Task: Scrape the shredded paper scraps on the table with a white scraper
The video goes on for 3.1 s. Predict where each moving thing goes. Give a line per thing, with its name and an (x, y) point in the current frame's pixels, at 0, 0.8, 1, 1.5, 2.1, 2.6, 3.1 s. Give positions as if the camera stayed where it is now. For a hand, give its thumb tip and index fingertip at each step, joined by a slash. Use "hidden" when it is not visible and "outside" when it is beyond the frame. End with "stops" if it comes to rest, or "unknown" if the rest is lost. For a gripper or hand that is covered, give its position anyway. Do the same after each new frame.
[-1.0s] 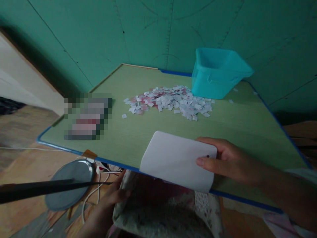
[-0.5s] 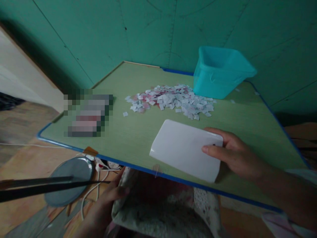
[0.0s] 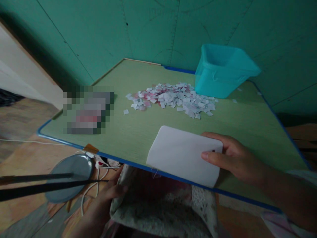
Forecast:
white plastic scraper: (185, 156) (189, 148) (188, 151) (186, 156) (191, 137) (184, 119) (163, 121)
floral fabric-lined basket: (164, 203) (164, 202) (164, 202) (165, 202) (166, 202) (164, 195) hidden
right hand: (199, 155)/(194, 150) (200, 147)/(197, 144) (199, 149)/(193, 145) (198, 154)/(190, 147) (204, 137)/(200, 135) (196, 126)/(189, 120) (182, 124)/(167, 124)

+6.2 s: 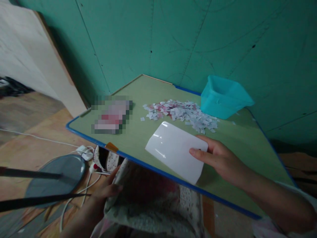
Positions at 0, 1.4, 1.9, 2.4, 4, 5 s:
white plastic scraper: (177, 152) (177, 154) (173, 153) (170, 156) (180, 120) (176, 131)
right hand: (188, 149)/(181, 145) (187, 149)/(182, 146) (184, 150)/(180, 148) (183, 153)/(178, 151) (188, 127)/(183, 124) (193, 137)/(180, 134)

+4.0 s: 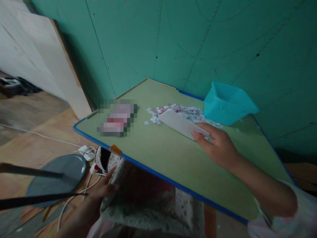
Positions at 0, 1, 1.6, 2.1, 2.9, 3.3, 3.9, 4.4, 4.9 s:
white plastic scraper: (183, 126) (179, 136) (179, 143) (168, 121) (172, 131) (172, 132) (179, 166) (191, 136) (176, 148)
floral fabric-lined basket: hidden (156, 202) (157, 201) (156, 201) (157, 201) (157, 202) (159, 202) (160, 206) (162, 210)
right hand: (192, 133)/(186, 129) (196, 143)/(183, 139) (197, 149)/(184, 147) (179, 123)/(171, 121) (184, 135)/(176, 132) (184, 135)/(175, 133) (208, 165)/(188, 167) (201, 137)/(198, 135) (188, 148)/(185, 147)

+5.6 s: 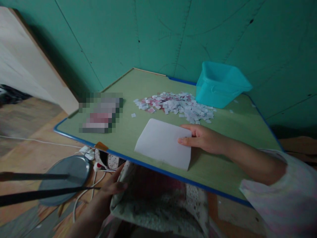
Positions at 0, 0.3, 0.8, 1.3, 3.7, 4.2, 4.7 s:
white plastic scraper: (164, 143) (163, 145) (162, 147) (162, 149) (170, 114) (174, 111) (175, 113)
floral fabric-lined basket: (160, 199) (160, 200) (160, 200) (159, 200) (160, 193) stops
pile of shredded paper scraps: (174, 105) (174, 105) (174, 105) (174, 105) (174, 105) (152, 100) (154, 101)
left hand: (127, 183)/(130, 160) (127, 186)/(132, 162) (128, 186)/(132, 162) (127, 186)/(132, 163) (128, 180)/(128, 167) (128, 182)/(127, 169) (126, 181)/(126, 171)
right hand: (177, 143)/(171, 139) (176, 144)/(173, 142) (176, 147)/(172, 144) (176, 148)/(170, 145) (180, 110)/(177, 106) (182, 108)/(180, 105) (185, 107)/(183, 103)

